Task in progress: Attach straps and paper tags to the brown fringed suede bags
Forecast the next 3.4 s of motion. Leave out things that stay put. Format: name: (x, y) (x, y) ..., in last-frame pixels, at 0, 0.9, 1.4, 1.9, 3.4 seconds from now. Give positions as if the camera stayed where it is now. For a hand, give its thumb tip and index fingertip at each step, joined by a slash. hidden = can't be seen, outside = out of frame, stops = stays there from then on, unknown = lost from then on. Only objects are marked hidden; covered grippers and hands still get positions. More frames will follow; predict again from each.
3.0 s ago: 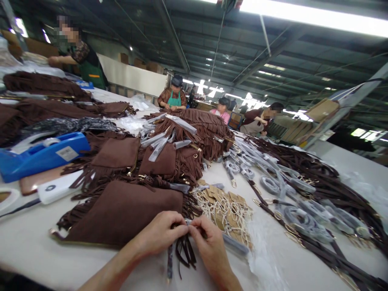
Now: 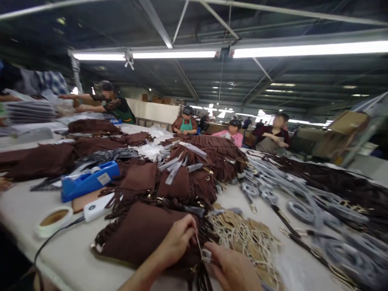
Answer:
brown paper tag with string: hidden (231, 268) (226, 268) (222, 264) (176, 215)
left hand: (195, 235)/(198, 236) (194, 216)/(193, 221) (201, 241)/(198, 248) (197, 238)/(195, 239) (176, 213)/(181, 214)
right hand: (217, 270)/(203, 255) (199, 239)/(199, 243) (202, 232)/(202, 241) (201, 236)/(202, 238) (203, 272)/(198, 257)

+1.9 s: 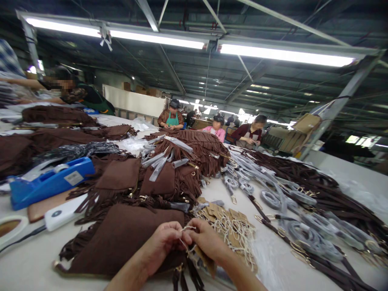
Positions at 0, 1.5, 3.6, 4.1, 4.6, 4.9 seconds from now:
brown fringed suede bag: hidden hidden (190, 141) (184, 148) (179, 186) (173, 236)
brown paper tag with string: (207, 260) (161, 217) hidden hidden hidden hidden
left hand: (182, 238)/(180, 239) (161, 215)/(166, 214) unknown
right hand: (186, 234)/(188, 236) (189, 270)/(183, 256) (178, 133)/(180, 130) (201, 149)/(197, 149) (206, 176)/(210, 169) (203, 213)/(208, 210)

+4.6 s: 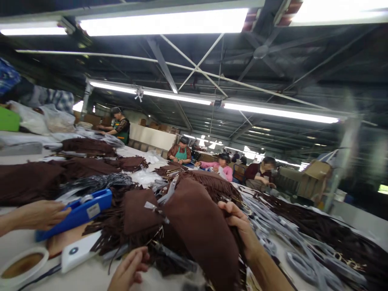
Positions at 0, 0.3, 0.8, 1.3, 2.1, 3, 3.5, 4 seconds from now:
brown fringed suede bag: (200, 230) outside outside outside outside (168, 283) outside (169, 277)
right hand: (226, 223)/(229, 215) (224, 269)/(229, 267) (216, 282)/(209, 279) outside outside (204, 289)/outside outside outside

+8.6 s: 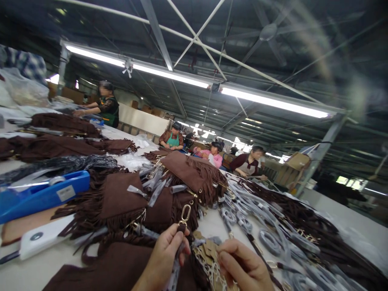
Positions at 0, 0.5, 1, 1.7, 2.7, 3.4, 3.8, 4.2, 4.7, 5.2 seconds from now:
brown fringed suede bag: (109, 268) (109, 268) (109, 268) (109, 268) outside outside outside outside (135, 287) (139, 289)
coiled plastic-wrapped strap with gold clasp: (176, 265) (190, 258) (193, 268) (191, 276) outside outside outside outside outside outside
left hand: (187, 229)/(187, 236) (198, 242)/(196, 258) (201, 246)/(207, 255) (200, 229)/(193, 240) outside outside outside/(165, 285) (144, 287)/(162, 290) (146, 278)/(170, 279) (149, 279)/(173, 277)

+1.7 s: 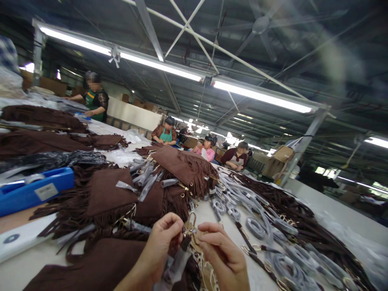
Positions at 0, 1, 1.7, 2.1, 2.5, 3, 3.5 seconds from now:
brown fringed suede bag: (103, 265) outside outside outside outside (120, 281) (124, 282)
coiled plastic-wrapped strap with gold clasp: (177, 265) outside outside outside outside (150, 288) outside
left hand: (187, 220)/(180, 231) outside (128, 285)/outside outside/(153, 275) (131, 279)/(149, 281) (132, 271)/(157, 270) (136, 272)/(160, 267)
right hand: (202, 243)/(197, 245) (268, 235)/(258, 238) (266, 221)/(268, 232) (270, 228)/(271, 241) (209, 242)/(203, 258) outside outside

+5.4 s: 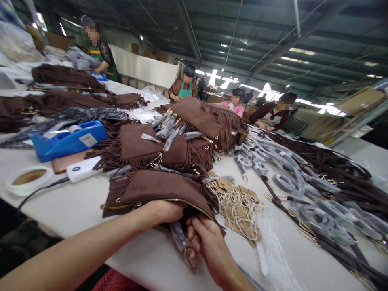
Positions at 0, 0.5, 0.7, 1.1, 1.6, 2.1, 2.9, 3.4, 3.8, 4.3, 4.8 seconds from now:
brown fringed suede bag: (159, 196) (158, 195) (157, 195) (157, 195) (158, 196) (158, 195) (158, 196) (157, 195) (157, 197) (154, 198) (150, 198)
coiled plastic-wrapped strap with gold clasp: (181, 238) (187, 229) (186, 226) (187, 224) (189, 228) (189, 228) (188, 226) (187, 225) (188, 228) (194, 224) hidden
right hand: (191, 216)/(187, 226) (195, 210)/(188, 212) (197, 209)/(191, 209) (201, 209)/(194, 208) (201, 210)/(195, 209) (203, 210)/(196, 209) (202, 210)/(197, 213) (199, 211)/(195, 214) (200, 215)/(193, 209) (212, 212)/(201, 197) (211, 217)/(193, 194)

